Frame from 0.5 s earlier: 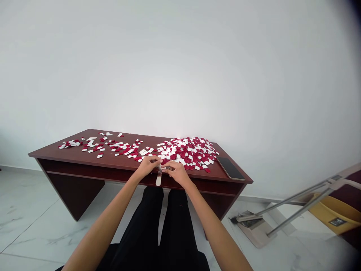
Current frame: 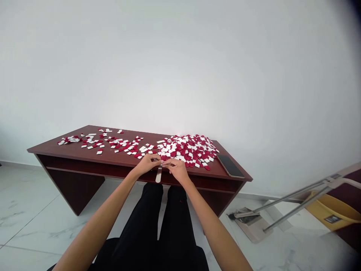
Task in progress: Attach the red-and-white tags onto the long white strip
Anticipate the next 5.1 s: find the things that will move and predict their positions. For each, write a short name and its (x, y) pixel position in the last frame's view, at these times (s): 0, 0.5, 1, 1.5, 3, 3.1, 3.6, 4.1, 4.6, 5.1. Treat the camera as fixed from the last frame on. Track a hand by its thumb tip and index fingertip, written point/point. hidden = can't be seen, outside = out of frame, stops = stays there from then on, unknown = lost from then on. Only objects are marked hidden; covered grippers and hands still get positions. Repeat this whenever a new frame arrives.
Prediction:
small red-and-white tag: hidden hidden hidden hidden hidden hidden (131, 143) (155, 152) (162, 158) (166, 163)
left hand: (163, 161)/(161, 165) (165, 166)/(165, 166) (164, 161)/(164, 164) (164, 163)/(164, 164) (125, 142)/(126, 143) (125, 142)/(127, 142) (134, 142)/(133, 143) (155, 152)/(154, 158) (162, 157)/(161, 162) (165, 162)/(166, 163)
right hand: (164, 164)/(163, 166) (167, 159)/(166, 162) (166, 163)/(167, 164) (167, 161)/(167, 162) (167, 163)/(165, 167) (167, 163)/(165, 167) (167, 163)/(165, 167) (166, 161)/(164, 158) (170, 158)/(169, 160) (167, 163)/(168, 164)

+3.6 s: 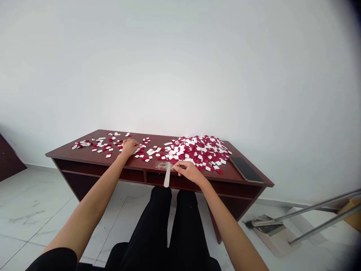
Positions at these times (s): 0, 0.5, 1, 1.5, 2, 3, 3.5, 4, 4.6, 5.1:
small red-and-white tag: (139, 146) (163, 156) (170, 162) (174, 167) (174, 163) (173, 167) (174, 166) (175, 165) (187, 157) hidden
left hand: (142, 145)/(141, 146) (163, 155)/(162, 161) (171, 160)/(169, 166) (173, 166)/(174, 167) (173, 165)/(174, 165) (173, 166)/(173, 166) (172, 167)/(174, 166) (172, 165)/(173, 166) (173, 164)/(172, 166) (134, 143)/(135, 140)
right hand: (175, 167)/(173, 171) (174, 165)/(172, 162) (178, 161)/(178, 164) (175, 167)/(177, 168) (176, 162)/(176, 163) (174, 167)/(175, 167) (176, 166)/(177, 168) (178, 167)/(179, 169) (190, 154)/(191, 159) (176, 161)/(176, 166)

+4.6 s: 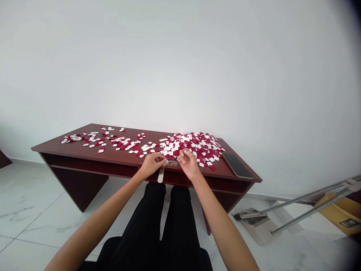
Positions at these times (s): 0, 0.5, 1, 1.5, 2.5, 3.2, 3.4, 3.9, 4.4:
small red-and-white tag: hidden hidden (138, 133) (164, 157) hidden hidden hidden hidden hidden
small red-and-white tag: hidden hidden hidden hidden hidden (151, 135) (161, 147) (161, 151) (159, 150)
left hand: (167, 160)/(166, 162) (128, 139)/(129, 135) (140, 133)/(139, 135) (164, 158)/(166, 159) unknown
right hand: (184, 150)/(185, 155) (170, 156)/(170, 161) (168, 160)/(168, 163) (167, 159)/(167, 159) (166, 159)/(167, 161) (167, 157)/(167, 158) (168, 155)/(167, 153) (176, 149)/(172, 154) (176, 151)/(171, 158)

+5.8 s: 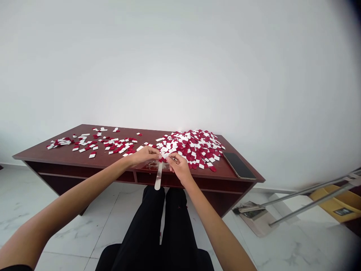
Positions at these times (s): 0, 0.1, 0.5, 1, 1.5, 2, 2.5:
left hand: (162, 157)/(162, 161) (162, 156)/(163, 161) (162, 159)/(162, 164) (161, 160)/(161, 164) (159, 158)/(158, 162) (157, 162)/(155, 167) (116, 140)/(115, 137)
right hand: (167, 157)/(167, 159) (169, 156)/(169, 159) (169, 155)/(169, 159) (167, 157)/(166, 161) (174, 153)/(173, 158) (163, 161)/(162, 166) (164, 161)/(163, 164)

